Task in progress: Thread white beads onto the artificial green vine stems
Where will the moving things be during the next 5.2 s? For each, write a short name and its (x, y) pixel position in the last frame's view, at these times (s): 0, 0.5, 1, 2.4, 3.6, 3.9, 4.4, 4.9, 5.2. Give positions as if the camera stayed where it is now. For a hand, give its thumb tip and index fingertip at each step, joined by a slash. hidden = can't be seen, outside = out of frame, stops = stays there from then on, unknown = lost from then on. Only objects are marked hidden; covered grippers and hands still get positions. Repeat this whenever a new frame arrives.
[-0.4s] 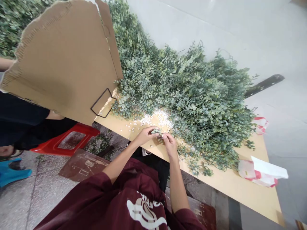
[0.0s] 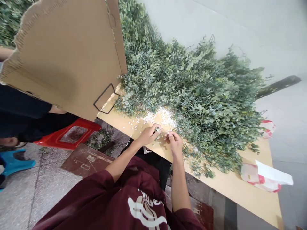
left hand: (160, 131)/(161, 129) (161, 133)/(159, 137) (162, 132)/(159, 138) (161, 133)/(159, 138) (162, 133)/(159, 138) (162, 133)/(159, 138) (158, 126)/(157, 128) (160, 131)/(157, 131) (161, 131)/(160, 129)
right hand: (169, 133)/(166, 134) (166, 133)/(163, 136) (165, 133)/(163, 135) (165, 133)/(163, 135) (164, 133)/(163, 134) (163, 133)/(162, 134) (166, 126)/(166, 124) (165, 126)/(166, 127) (166, 129)/(165, 129)

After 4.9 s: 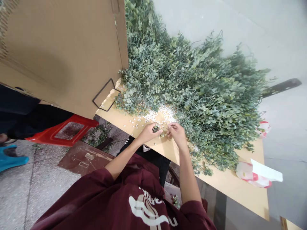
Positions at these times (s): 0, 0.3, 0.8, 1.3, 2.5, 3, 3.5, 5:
right hand: (168, 126)/(168, 127) (168, 129)/(167, 129) (169, 131)/(167, 130) (168, 131)/(167, 132) (167, 131)/(165, 131) (167, 132)/(163, 131) (163, 128)/(163, 124) (169, 133)/(168, 131)

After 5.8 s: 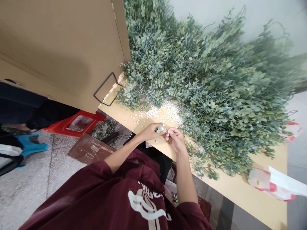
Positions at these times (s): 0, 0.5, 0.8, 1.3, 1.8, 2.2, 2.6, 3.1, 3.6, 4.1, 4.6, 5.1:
green artificial vine sprig: (160, 130) (160, 130) (161, 130) (160, 128) (179, 168) hidden hidden hidden hidden hidden hidden hidden
green artificial vine sprig: hidden hidden hidden hidden hidden hidden hidden (181, 108) (182, 146) (168, 138) (163, 134) (155, 122)
left hand: (166, 132)/(165, 133) (166, 132)/(164, 132) (166, 132)/(164, 132) (165, 131)/(163, 132) (180, 183)/(192, 163) (179, 142)/(184, 139) (168, 102)/(169, 102) (178, 111)/(183, 99) (178, 147)/(179, 139) (167, 133)/(166, 133) (168, 141)/(165, 136) (153, 119)/(155, 118)
right hand: (170, 131)/(168, 132) (169, 130)/(167, 132) (168, 130)/(167, 132) (168, 131)/(166, 131) (209, 146)/(197, 141) (232, 160)/(218, 153) (210, 157)/(201, 153) (199, 153)/(192, 149) (180, 149)/(181, 137) (173, 143)/(175, 134) (172, 137)/(172, 131) (168, 134)/(169, 129)

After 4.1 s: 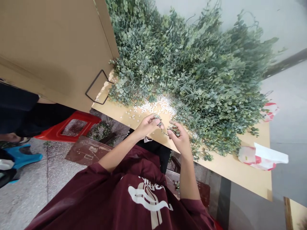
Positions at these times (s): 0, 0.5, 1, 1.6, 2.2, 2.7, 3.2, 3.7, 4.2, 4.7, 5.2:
green artificial vine sprig: (163, 126) (158, 124) (149, 114) (150, 115) (160, 124) stops
left hand: (160, 121)/(160, 122) (163, 129)/(160, 126) (147, 110)/(149, 109) (151, 116)/(153, 112) (158, 122)/(160, 122) (159, 126)/(159, 127) (159, 126)/(158, 128) stops
right hand: (168, 130)/(169, 123) (166, 125)/(166, 120) (163, 124)/(164, 120) (159, 122)/(160, 125) (166, 120)/(165, 121) (163, 123)/(162, 126) (163, 123)/(162, 126) (161, 124)/(161, 127) stops

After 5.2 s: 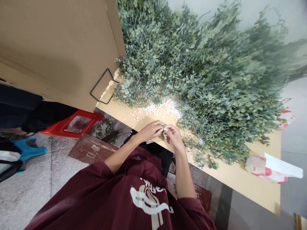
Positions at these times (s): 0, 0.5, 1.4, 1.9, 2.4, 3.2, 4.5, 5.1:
green artificial vine sprig: (164, 130) (163, 130) (159, 123) (163, 127) (162, 130) (161, 130) (161, 128) (164, 120)
left hand: (163, 130)/(162, 133) (163, 130)/(163, 132) (161, 125)/(161, 119) (164, 128)/(164, 127) (165, 130)/(164, 130) (164, 129)/(162, 132) (164, 128)/(163, 131) (166, 119)/(164, 124)
right hand: (165, 128)/(165, 130) (166, 129)/(165, 129) (166, 127)/(165, 125) (171, 128)/(169, 127) (172, 129)/(171, 129) (168, 128)/(167, 130) (167, 126)/(166, 128) (169, 118)/(168, 121)

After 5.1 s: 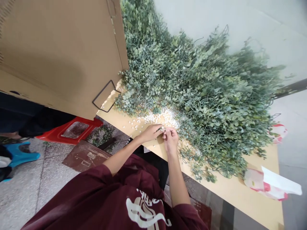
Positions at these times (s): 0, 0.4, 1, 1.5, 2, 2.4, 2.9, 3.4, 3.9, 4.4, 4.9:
left hand: (164, 129)/(162, 134) (162, 125)/(161, 129) (162, 131)/(161, 129) (159, 131)/(164, 128) (165, 131)/(168, 130) (166, 132)/(166, 134) (167, 135)/(164, 138) stops
right hand: (167, 129)/(166, 131) (167, 130)/(165, 125) (167, 125)/(168, 128) (170, 129)/(169, 128) (171, 132)/(170, 131) (172, 133)/(170, 134) (170, 134)/(169, 136) (170, 134)/(168, 137) stops

